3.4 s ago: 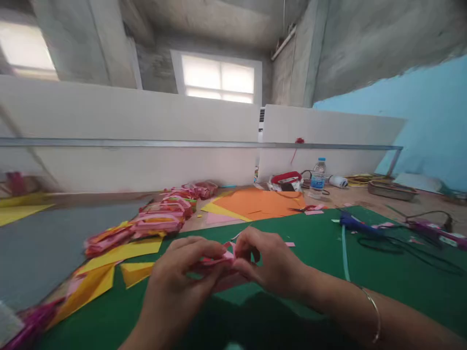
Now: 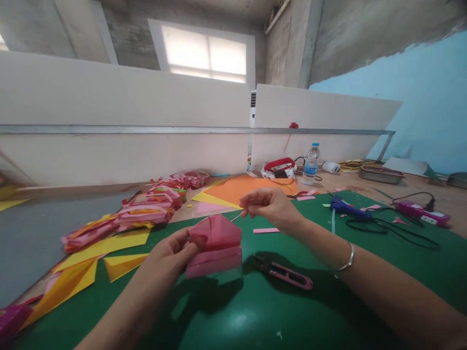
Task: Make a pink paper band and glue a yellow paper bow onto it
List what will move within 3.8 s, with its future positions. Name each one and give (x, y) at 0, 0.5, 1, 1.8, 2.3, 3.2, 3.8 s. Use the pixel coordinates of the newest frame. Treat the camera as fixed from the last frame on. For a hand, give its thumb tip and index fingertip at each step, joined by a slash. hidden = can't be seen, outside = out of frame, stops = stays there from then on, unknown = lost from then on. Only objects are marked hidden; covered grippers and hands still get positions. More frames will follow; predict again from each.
pink folded paper band: (214, 246) (215, 250) (217, 251) (224, 255) (221, 257) (224, 250) (224, 248)
left hand: (213, 237)/(216, 233) (213, 237)/(217, 233) (218, 237)/(220, 233) (221, 269)/(214, 219) (218, 247)/(210, 231) (226, 260)/(213, 252) (227, 250)/(218, 258)
right hand: (247, 210)/(242, 203) (252, 218)/(238, 200) (231, 244)/(234, 236) (233, 234)/(216, 220) (234, 262)/(237, 262) (225, 253)/(235, 249) (231, 234)/(231, 238)

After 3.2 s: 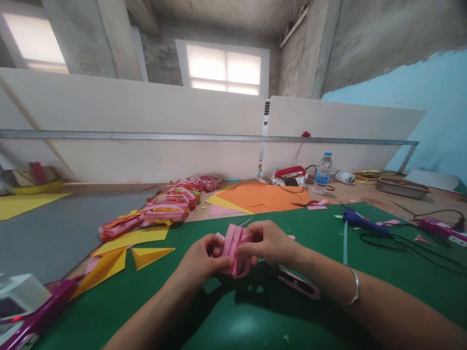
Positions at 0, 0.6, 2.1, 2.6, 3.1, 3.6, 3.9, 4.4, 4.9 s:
pink folded paper band: (236, 250) (236, 249) (235, 241) (231, 239) (230, 238) (230, 238) (230, 239) (231, 243) (229, 233)
left hand: (237, 260)/(225, 252) (239, 250)/(230, 257) (239, 248)/(237, 229) (233, 251)/(236, 240) (233, 251)/(237, 241) (230, 253)/(238, 233) (233, 254)/(240, 237) (239, 247)/(238, 238) (230, 238)/(225, 226)
right hand: (237, 253)/(246, 250) (242, 236)/(242, 240) (244, 243)/(243, 236) (243, 236)/(237, 234) (245, 233)/(237, 227) (243, 234)/(237, 233) (243, 235)/(238, 227) (245, 235)/(237, 230) (244, 232)/(242, 224)

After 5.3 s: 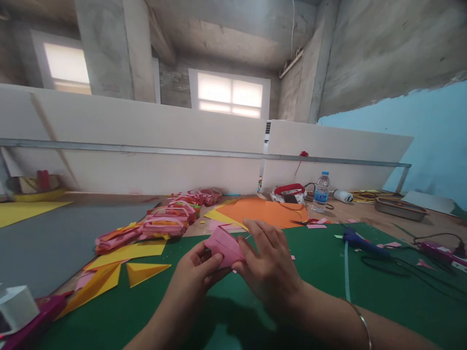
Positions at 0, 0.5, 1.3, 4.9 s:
pink folded paper band: (225, 247) (225, 250) (234, 235) (239, 266)
scissors with red and yellow handles: (307, 223) (307, 223) (307, 223) (274, 220)
left hand: (230, 254)/(225, 239) (230, 258)/(228, 243) (208, 250)/(198, 228) (235, 251)/(237, 245)
right hand: (237, 258)/(238, 241) (238, 259)/(233, 240) (247, 241)/(243, 242) (275, 212)/(271, 212)

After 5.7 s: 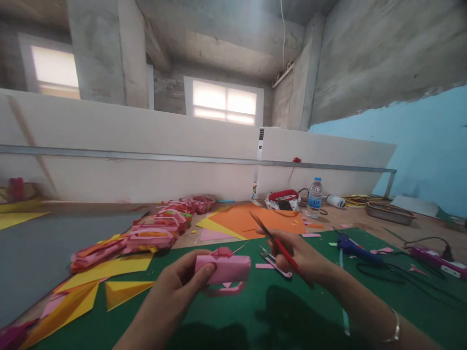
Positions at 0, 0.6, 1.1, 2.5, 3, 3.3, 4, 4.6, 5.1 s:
pink folded paper band: (223, 270) (226, 275) (227, 279) (217, 267) (223, 270) (226, 272) (237, 294) stops
scissors with red and yellow handles: (279, 246) (270, 275) (269, 276) (274, 273) (273, 274) (273, 273) (268, 290) stops
left hand: (222, 263)/(223, 258) (220, 270)/(221, 264) (222, 268)/(223, 267) (216, 263)/(213, 259) (223, 269)/(221, 263) (223, 268)/(222, 263) (231, 281)/(232, 278) (234, 279)/(234, 279) (235, 283)/(236, 279)
right hand: (267, 264)/(256, 234) (260, 301)/(248, 261) (258, 300)/(250, 267) (264, 296)/(261, 272) (262, 297)/(257, 273) (264, 297)/(260, 272) (259, 309)/(254, 288) (270, 289)/(263, 293) (266, 291)/(269, 296)

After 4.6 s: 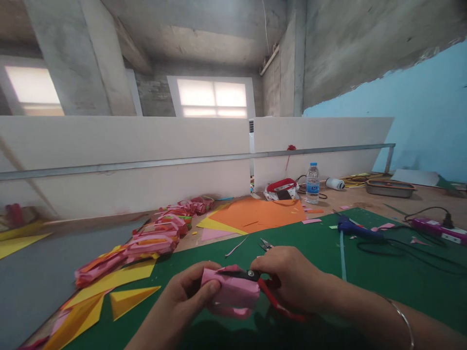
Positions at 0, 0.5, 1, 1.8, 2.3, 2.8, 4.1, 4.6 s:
pink folded paper band: (232, 293) (232, 294) (233, 294) (236, 303) (229, 272) (246, 286) hidden (234, 266)
scissors with red and yellow handles: (263, 284) (262, 285) (262, 283) (260, 287) (267, 251) (270, 254) (307, 231) (307, 231)
left hand: (225, 277)/(229, 276) (226, 281)/(230, 276) (226, 281)/(228, 281) (229, 290)/(232, 291) (222, 275)/(225, 268) (223, 282)/(232, 279) unknown
right hand: (268, 280)/(261, 284) (263, 282)/(267, 287) (269, 277)/(261, 280) (266, 282)/(263, 289) (255, 262)/(254, 258) (254, 265)/(251, 255) (280, 238)/(278, 230) (345, 225)/(345, 221)

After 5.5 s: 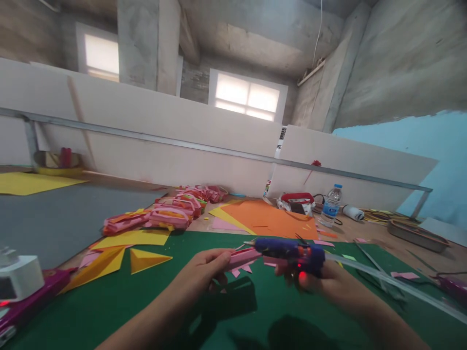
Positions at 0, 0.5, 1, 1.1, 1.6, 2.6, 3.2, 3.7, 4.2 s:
blue hot glue gun: (292, 254) (287, 264) (285, 266) (284, 267) (278, 276) (290, 270) (287, 269) (285, 271) (283, 274)
left hand: (236, 249)/(243, 258) (240, 250)/(244, 255) (241, 256)/(244, 256) (241, 258)/(244, 257) (241, 256)/(244, 255) (237, 250)/(238, 253) (237, 251)/(240, 254) (240, 251)/(243, 256) (239, 256)/(241, 249)
right hand: (298, 275)/(281, 271) (291, 287)/(280, 286) (289, 290)/(280, 288) (289, 291)/(280, 290) (283, 303)/(280, 291) (293, 291)/(290, 281) (291, 290)/(288, 280) (288, 296)/(287, 278) (288, 308)/(287, 281)

